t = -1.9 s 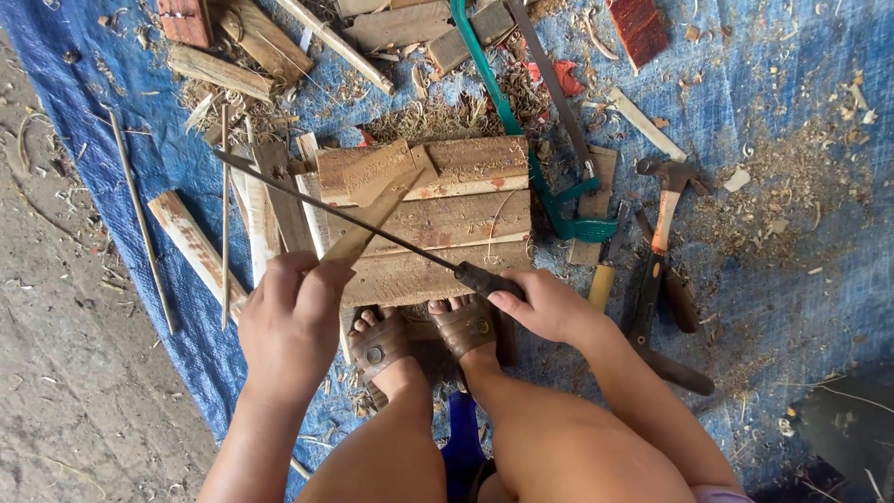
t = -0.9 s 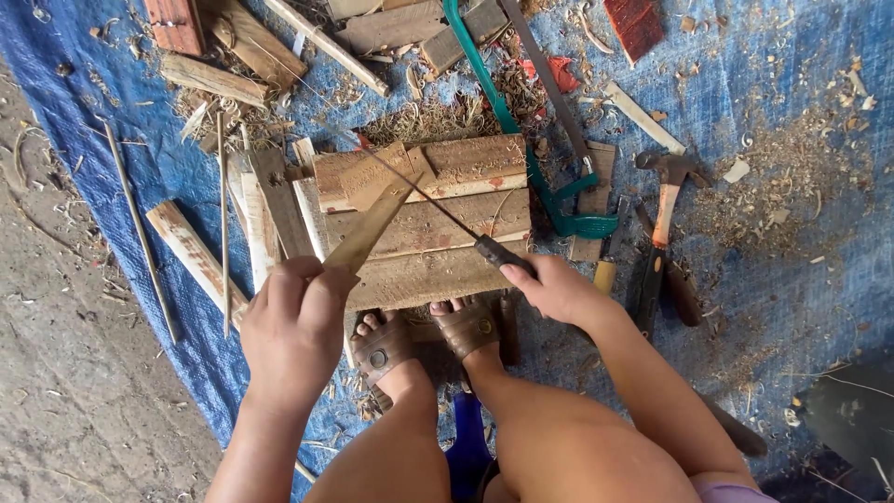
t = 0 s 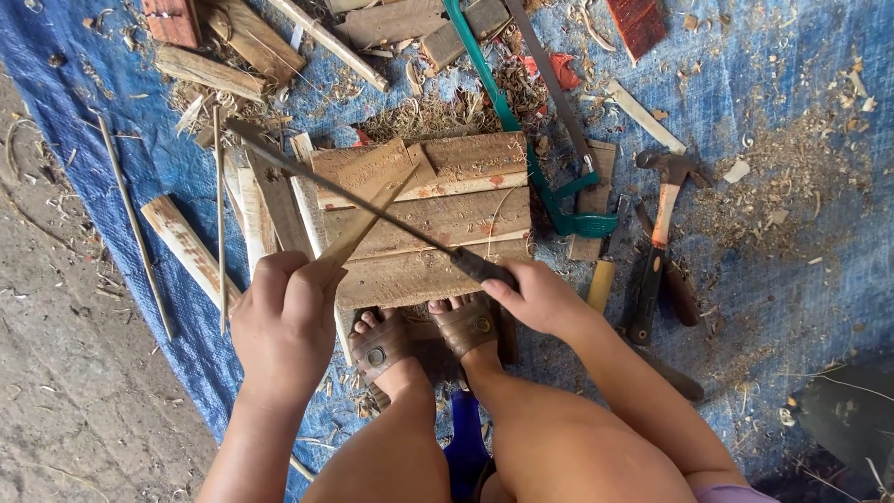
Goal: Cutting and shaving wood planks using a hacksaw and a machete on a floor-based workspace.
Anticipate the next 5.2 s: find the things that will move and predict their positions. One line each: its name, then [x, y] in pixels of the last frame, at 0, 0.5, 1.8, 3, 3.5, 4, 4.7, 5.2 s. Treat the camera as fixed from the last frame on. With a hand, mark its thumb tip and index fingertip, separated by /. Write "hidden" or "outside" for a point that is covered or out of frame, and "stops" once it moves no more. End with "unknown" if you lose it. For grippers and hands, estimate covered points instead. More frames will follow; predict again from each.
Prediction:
hooked machete with dark handle: [450, 253] [453, 255] [464, 234] [458, 253] [458, 244] [466, 235] [459, 245] [470, 237]
left hand: [337, 264]/[325, 269] [360, 265]/[349, 272] [348, 262]/[332, 272] [342, 263]/[328, 269] [348, 265]/[335, 272] [348, 263]/[335, 270] [346, 276]/[321, 289] [336, 268]/[313, 283]
right hand: [488, 281]/[498, 286] [491, 287]/[501, 289] [498, 267]/[503, 279] [495, 285]/[502, 290] [489, 272]/[500, 296] [500, 267]/[507, 276] [491, 277]/[503, 282] [495, 272]/[500, 293]

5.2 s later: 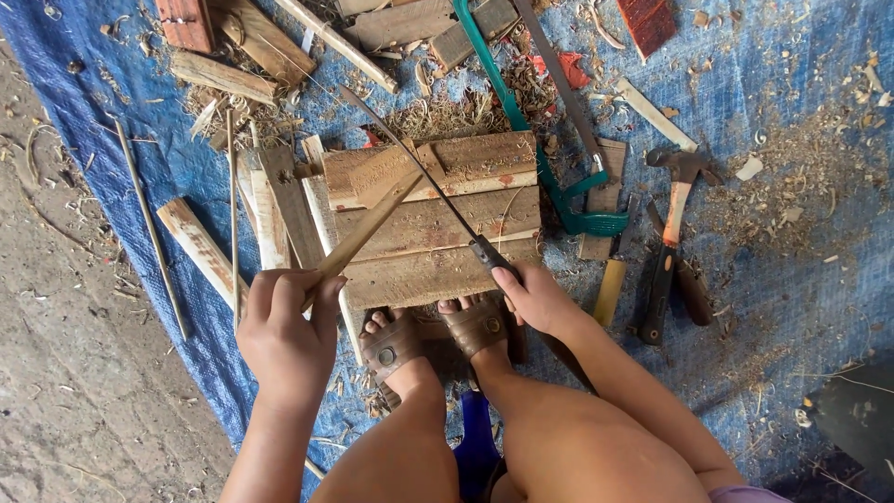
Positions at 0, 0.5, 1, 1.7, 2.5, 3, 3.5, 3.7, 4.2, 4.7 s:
hooked machete with dark handle: [472, 236] [471, 226] [471, 225] [468, 231] [444, 273] [449, 274] [463, 263] [459, 267] [469, 250] [473, 241]
short flat wood piece: [386, 173] [386, 173] [386, 173] [407, 182] [420, 159] stops
left hand: [336, 269]/[314, 284] [322, 268]/[307, 285] [331, 270]/[314, 289] [283, 266]/[281, 261] [332, 288]/[330, 282] [312, 286]/[306, 280] [316, 286]/[310, 281] [319, 282]/[313, 277] [326, 277]/[325, 269] [329, 273]/[331, 265]
right hand: [498, 271]/[503, 292] [491, 259]/[498, 295] [491, 257]/[497, 295] [488, 261]/[492, 295] [483, 304]/[487, 315] [485, 298]/[498, 301] [497, 292]/[512, 298] [492, 293]/[502, 307] [507, 277]/[514, 293] [506, 269]/[517, 288]

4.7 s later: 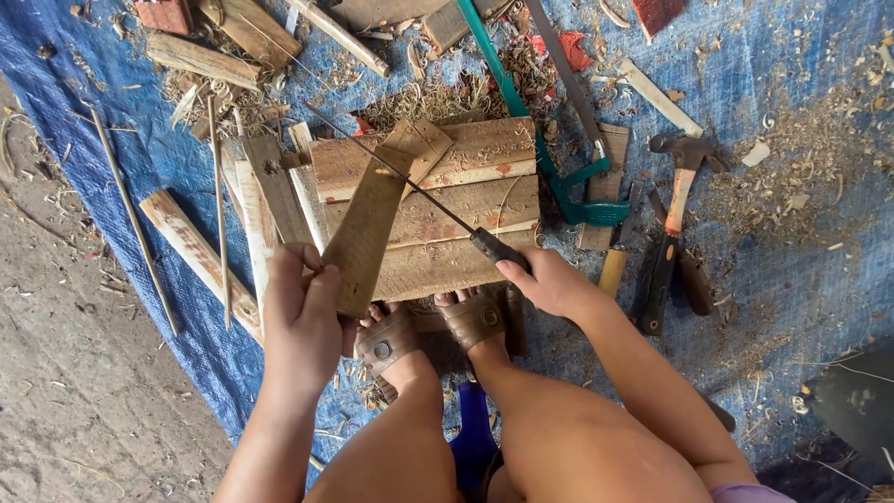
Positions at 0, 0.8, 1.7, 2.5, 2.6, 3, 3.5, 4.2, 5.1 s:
hooked machete with dark handle: [472, 232] [470, 245] [480, 228] [464, 246] [465, 246] [475, 250] [475, 248] [465, 248] [450, 251]
tapered wooden slat with a hole: [365, 228] [370, 225] [368, 228] [371, 225] [371, 226] [362, 234] [293, 222] [315, 237] [312, 230]
left hand: [322, 269]/[324, 261] [327, 267]/[340, 250] [327, 270]/[344, 252] [336, 275]/[356, 262] [338, 277]/[362, 268] [327, 287]/[346, 260] [259, 276]/[274, 289] [303, 294]/[314, 307] [296, 278]/[297, 347]
right hand: [506, 261]/[517, 280] [504, 278]/[517, 283] [507, 264]/[516, 279] [499, 277]/[506, 280] [501, 276]/[506, 281] [506, 285]/[510, 303] [507, 288]/[513, 301] [498, 288]/[507, 298] [485, 280]/[491, 285]

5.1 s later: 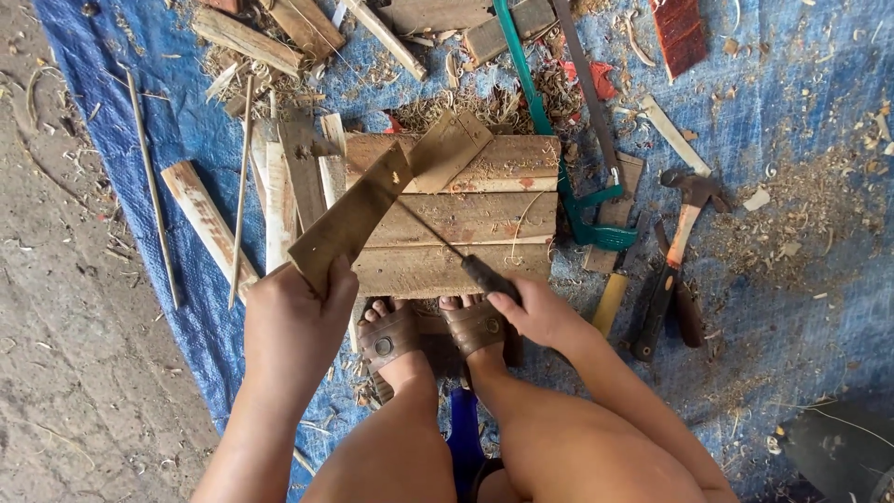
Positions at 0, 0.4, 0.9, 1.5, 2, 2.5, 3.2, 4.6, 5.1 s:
hooked machete with dark handle: [462, 257] [458, 261] [465, 245] [513, 215] [529, 233] [521, 269] [481, 252] [485, 247] [487, 237]
tapered wooden slat with a hole: [352, 217] [351, 215] [352, 218] [383, 218] [378, 222] [362, 213] [397, 207] [390, 216] [394, 216]
short flat wood piece: [450, 147] [450, 147] [450, 147] [452, 127] [444, 146] [435, 185] [475, 182] stops
left hand: [330, 260]/[325, 327] [335, 260]/[323, 320] [334, 265]/[324, 312] [361, 274]/[345, 313] [351, 271]/[332, 320] [336, 258]/[336, 310] [364, 250]/[359, 308] [367, 257]/[372, 309] [375, 258]/[371, 319]
right hand: [495, 287]/[498, 294] [488, 291]/[492, 301] [493, 282]/[496, 294] [525, 254]/[529, 273] [545, 272]/[552, 311] [544, 310]/[555, 346] [512, 297]/[519, 304] [519, 283]/[518, 301] [519, 275]/[523, 281]

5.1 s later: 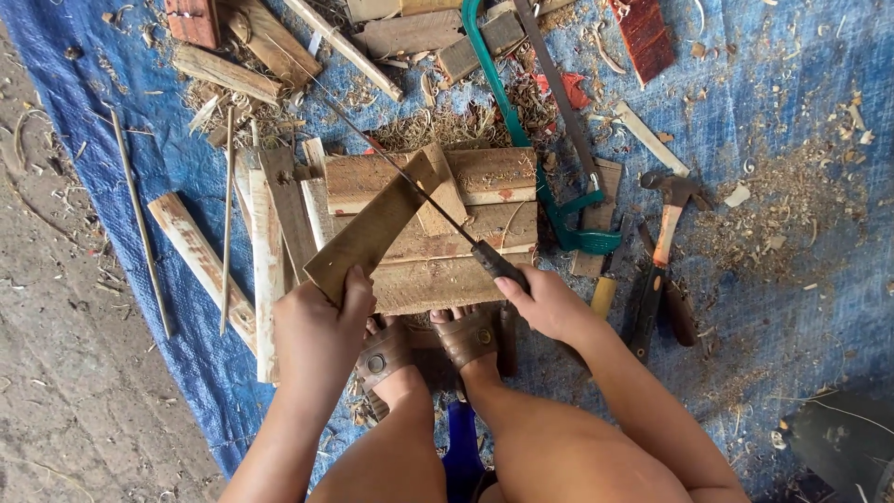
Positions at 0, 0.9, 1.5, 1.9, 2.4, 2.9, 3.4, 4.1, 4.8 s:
hooked machete with dark handle: [472, 243] [458, 262] [464, 259] [479, 252] [471, 270] [479, 272] [482, 269] [471, 276] [485, 260]
tapered wooden slat with a hole: [372, 228] [386, 222] [389, 227] [398, 227] [369, 233] [382, 234] stops
left hand: [355, 270]/[353, 331] [371, 270]/[383, 314] [373, 266]/[378, 328] [382, 274]/[370, 331] [347, 276]/[332, 335] [362, 283]/[341, 332] [362, 285]/[341, 336] [367, 283]/[351, 329] [358, 280]/[345, 326]
right hand: [505, 279]/[510, 284] [496, 301]/[509, 295] [500, 296]/[509, 295] [508, 293]/[515, 296] [507, 302]/[511, 313] [516, 306]/[517, 319] [515, 305]/[512, 317] [501, 307]/[504, 315] [509, 300]/[510, 312]

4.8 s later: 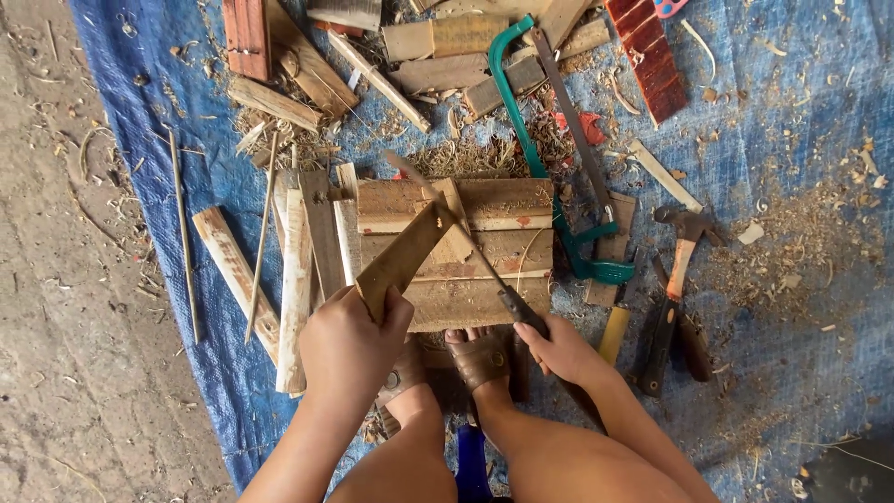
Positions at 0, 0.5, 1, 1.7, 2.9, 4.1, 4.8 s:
hooked machete with dark handle: [500, 285] [490, 284] [481, 283] [506, 278] [481, 320] [486, 305] [508, 295]
left hand: [384, 294]/[370, 335] [381, 294]/[369, 335] [381, 293]/[371, 331] [379, 303]/[396, 256] [420, 286]/[360, 269] [408, 284]/[355, 274] [399, 278]/[348, 273]
right hand: [522, 325]/[523, 338] [512, 322]/[520, 327] [504, 321]/[512, 323] [517, 318]/[518, 332] [508, 348]/[516, 334] [508, 336]/[517, 345] [533, 322]/[536, 358]

